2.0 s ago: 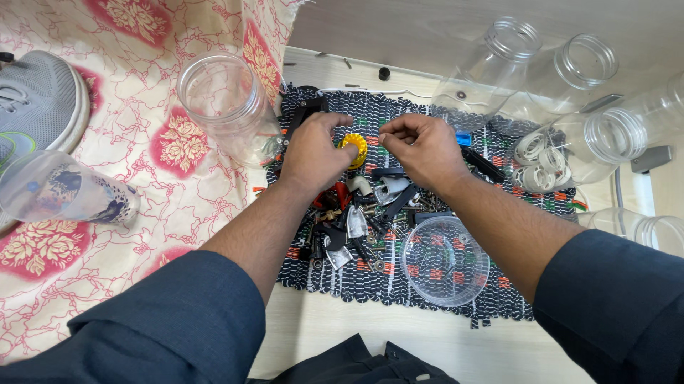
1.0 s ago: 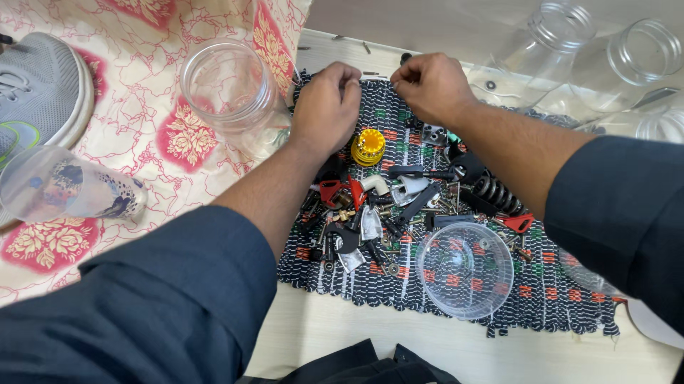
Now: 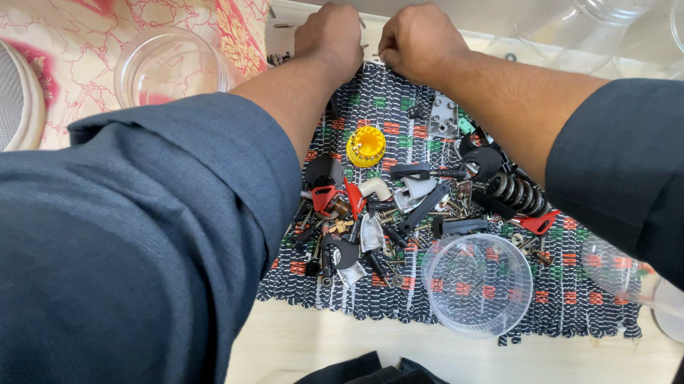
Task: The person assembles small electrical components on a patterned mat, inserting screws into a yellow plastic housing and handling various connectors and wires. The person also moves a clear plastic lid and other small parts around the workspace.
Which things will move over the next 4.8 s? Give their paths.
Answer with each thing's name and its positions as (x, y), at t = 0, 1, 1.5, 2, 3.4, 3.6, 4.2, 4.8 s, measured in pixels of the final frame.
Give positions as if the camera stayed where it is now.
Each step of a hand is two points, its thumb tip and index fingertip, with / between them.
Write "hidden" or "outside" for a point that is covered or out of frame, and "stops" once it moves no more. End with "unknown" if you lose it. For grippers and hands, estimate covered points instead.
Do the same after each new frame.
small metal screwdriver bit: (376, 55) (382, 137) (377, 146) (379, 144) hidden hidden hidden hidden
left hand: (352, 51)/(352, 31) (355, 107)/(355, 104) (356, 126)/(356, 120) (358, 132)/(364, 126) (343, 74)/(349, 59) (348, 76)/(354, 62) (350, 84)/(357, 73) (366, 139)/(357, 120)
right hand: (392, 56)/(390, 51) (391, 133)/(390, 131) (385, 148)/(380, 137) (389, 145)/(386, 135) (380, 59)/(376, 46) (377, 58)/(376, 49) (390, 86)/(392, 78) (381, 137)/(377, 127)

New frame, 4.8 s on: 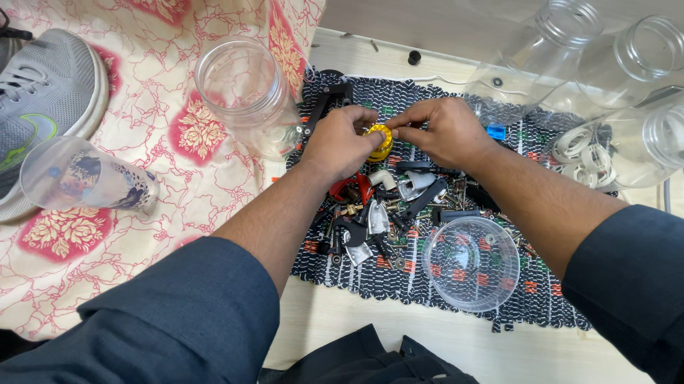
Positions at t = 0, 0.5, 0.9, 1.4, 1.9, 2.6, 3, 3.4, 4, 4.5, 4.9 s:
left hand: (381, 136)/(372, 118) (381, 129)/(371, 116) (355, 79)/(349, 80) (343, 80)/(332, 67) (346, 78)/(330, 62) (347, 76)/(330, 60) (350, 83)/(335, 67) (350, 86)/(337, 72) (351, 84)/(338, 71) (355, 41)/(348, 29) (366, 37)/(370, 39)
right hand: (397, 134)/(392, 124) (404, 130)/(391, 119) (396, 70)/(387, 66) (312, 41)/(303, 35) (302, 40)/(296, 35) (298, 34)/(288, 27) (335, 49)/(330, 47) (357, 58)/(349, 51) (364, 64)/(361, 53) (398, 36)/(399, 25) (394, 43)/(396, 37)

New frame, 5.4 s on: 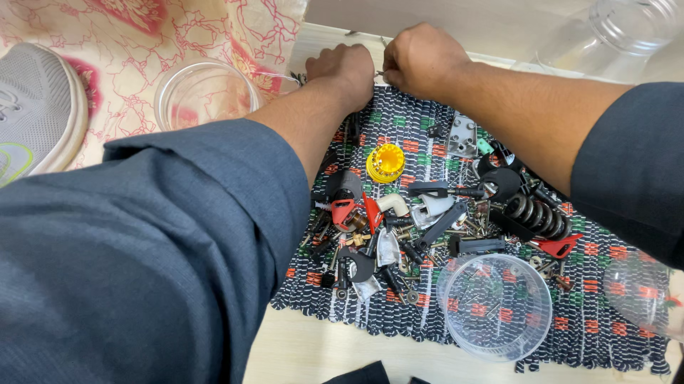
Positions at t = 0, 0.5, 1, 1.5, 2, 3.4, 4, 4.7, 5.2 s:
yellow plastic bit holder: (385, 163) (385, 163) (385, 163) (385, 163) hidden (429, 195) (503, 226) (485, 225) (471, 219)
left hand: (356, 87)/(355, 71) (387, 79)/(377, 63) (389, 132)/(401, 122) (430, 195)/(427, 179) (435, 203)/(434, 193) (473, 249)/(443, 196) (618, 353)/(564, 270) (641, 368)/(559, 284) (593, 369)/(566, 255)
right hand: (393, 78)/(396, 71) (400, 61)/(403, 70) (448, 131)/(439, 137) (467, 189)/(463, 180) (479, 194)/(459, 200) (529, 192)/(521, 194) (656, 277)/(630, 260) (657, 278)/(598, 271) outside/(672, 255)

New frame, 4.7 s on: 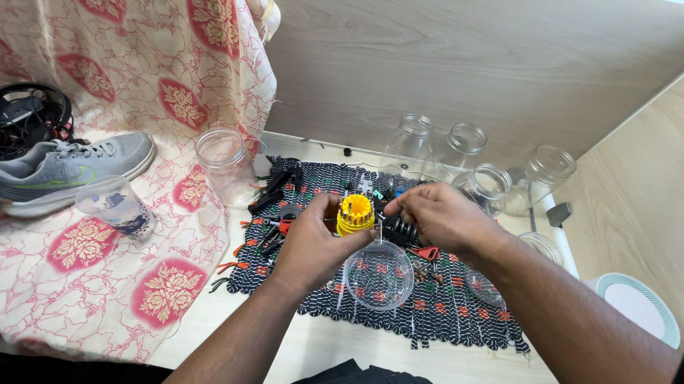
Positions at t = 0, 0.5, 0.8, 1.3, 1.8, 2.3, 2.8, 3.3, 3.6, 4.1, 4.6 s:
yellow plastic bit holder: (355, 214) (347, 210) (347, 198) (360, 197) (363, 193) (361, 191) (359, 183) (359, 182) (364, 198) (345, 183) (360, 188)
left hand: (378, 231)/(355, 207) (360, 236)/(353, 190) (363, 224)/(358, 174) (372, 226)/(365, 179) (372, 220)/(367, 168) (365, 217)/(363, 165) (365, 207)/(361, 151) (363, 210)/(356, 158) (379, 224)/(363, 186) (362, 207)/(345, 168) (380, 216)/(362, 170)
right hand: (405, 207)/(389, 214) (394, 188)/(383, 178) (395, 178)/(388, 173) (388, 184)/(390, 183) (384, 177)/(383, 173) (383, 180)/(387, 178) (386, 174)/(384, 169) (374, 172)/(369, 167) (396, 182)/(381, 171) (392, 174)/(380, 159) (392, 171)/(390, 167)

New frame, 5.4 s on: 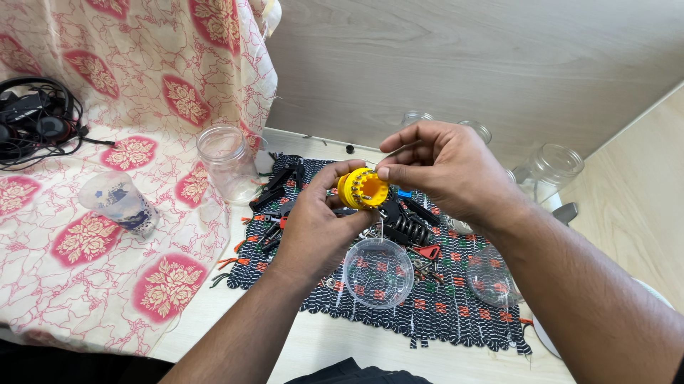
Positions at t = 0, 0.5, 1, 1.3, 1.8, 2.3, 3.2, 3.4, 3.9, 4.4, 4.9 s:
yellow plastic bit holder: (362, 189) (356, 191) (345, 220) (338, 196) (319, 190) (312, 192) stops
small metal screwdriver bit: (325, 142) (325, 142) (325, 142) (325, 142) (325, 142) (325, 142) (316, 148) (321, 155) (329, 152) (337, 148) (330, 174)
left hand: (383, 216)/(365, 168) (375, 216)/(357, 173) (352, 237)/(340, 210) (328, 217)/(319, 194) (309, 153)/(303, 145) (305, 146)/(302, 128) (282, 146)/(286, 147) (284, 144)/(290, 144) (281, 129)/(278, 130) (261, 166)/(254, 161) (263, 168)/(266, 167)
right hand: (384, 171)/(383, 153) (384, 184)/(378, 164) (346, 236)/(352, 205) (336, 209)/(345, 187) (316, 203)/(322, 184) (312, 148)/(312, 138) (314, 152)/(318, 154) (320, 151)/(322, 153) (325, 144)/(324, 142) (330, 144)/(328, 144) (325, 172)/(328, 170)

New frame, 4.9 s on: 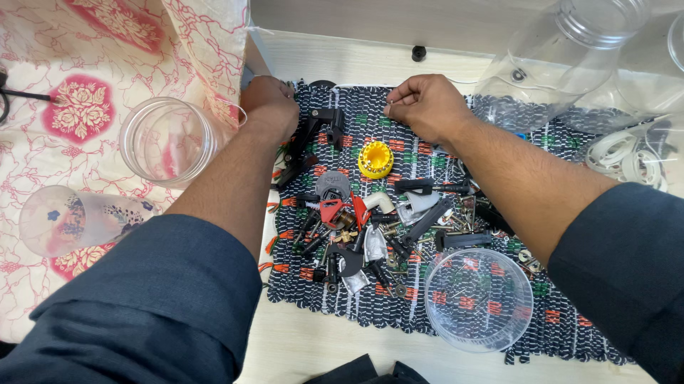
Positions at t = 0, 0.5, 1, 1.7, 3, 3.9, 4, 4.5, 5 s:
yellow plastic bit holder: (374, 160) (374, 160) (374, 160) (374, 160) (403, 165) (498, 232) (502, 233) (501, 239) (454, 226)
small metal screwdriver bit: (388, 106) (402, 109) (392, 126) (387, 128) (425, 131) (471, 141) (473, 142) (456, 160) hidden
left hand: (289, 104)/(292, 100) (343, 80)/(342, 72) (351, 130)/(353, 126) (362, 143)/(362, 138) (415, 185)/(396, 145) (518, 254)/(476, 197) (524, 258)/(476, 198) (527, 261)/(474, 204) (467, 252)/(434, 197)
right hand: (389, 114)/(392, 108) (404, 116)/(406, 107) (399, 133)/(397, 130) (390, 138)/(384, 129) (445, 139)/(440, 140) (558, 193)/(543, 187) (561, 202)/(545, 195) (530, 235)/(522, 207) (445, 245)/(449, 201)

